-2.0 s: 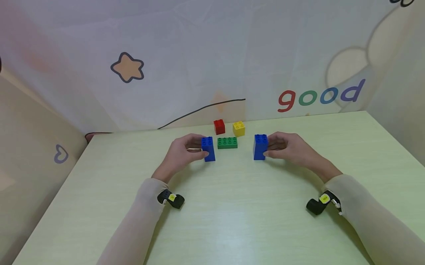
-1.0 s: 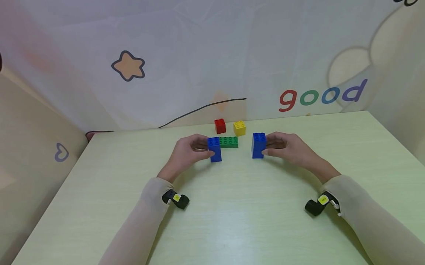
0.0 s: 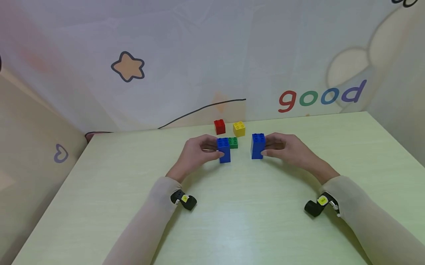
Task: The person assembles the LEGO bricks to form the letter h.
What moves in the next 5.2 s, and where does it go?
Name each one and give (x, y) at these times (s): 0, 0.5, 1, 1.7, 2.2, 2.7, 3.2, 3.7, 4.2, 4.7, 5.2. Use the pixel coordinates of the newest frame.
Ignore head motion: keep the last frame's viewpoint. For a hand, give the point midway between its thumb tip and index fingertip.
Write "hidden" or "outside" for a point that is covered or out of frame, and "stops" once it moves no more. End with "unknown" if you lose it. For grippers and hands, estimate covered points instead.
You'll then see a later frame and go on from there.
tall blue brick: (224, 150) (231, 149) (238, 148) (241, 147) stops

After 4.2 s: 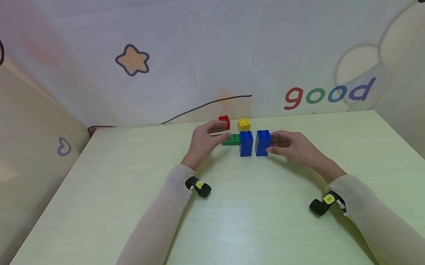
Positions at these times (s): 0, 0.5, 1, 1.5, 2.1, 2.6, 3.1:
flat green brick: (232, 140) (232, 140) (232, 139) (232, 138) (234, 127) (243, 123) (251, 127)
left hand: (230, 129) (227, 135) (227, 137) (227, 137) (227, 128) (233, 124) (240, 126)

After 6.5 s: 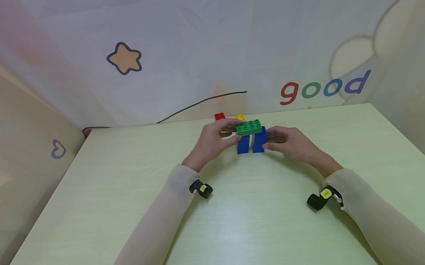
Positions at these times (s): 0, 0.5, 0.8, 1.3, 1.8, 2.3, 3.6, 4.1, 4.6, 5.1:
right hand: (262, 139) (262, 140) (262, 136) (261, 121) (259, 124) stops

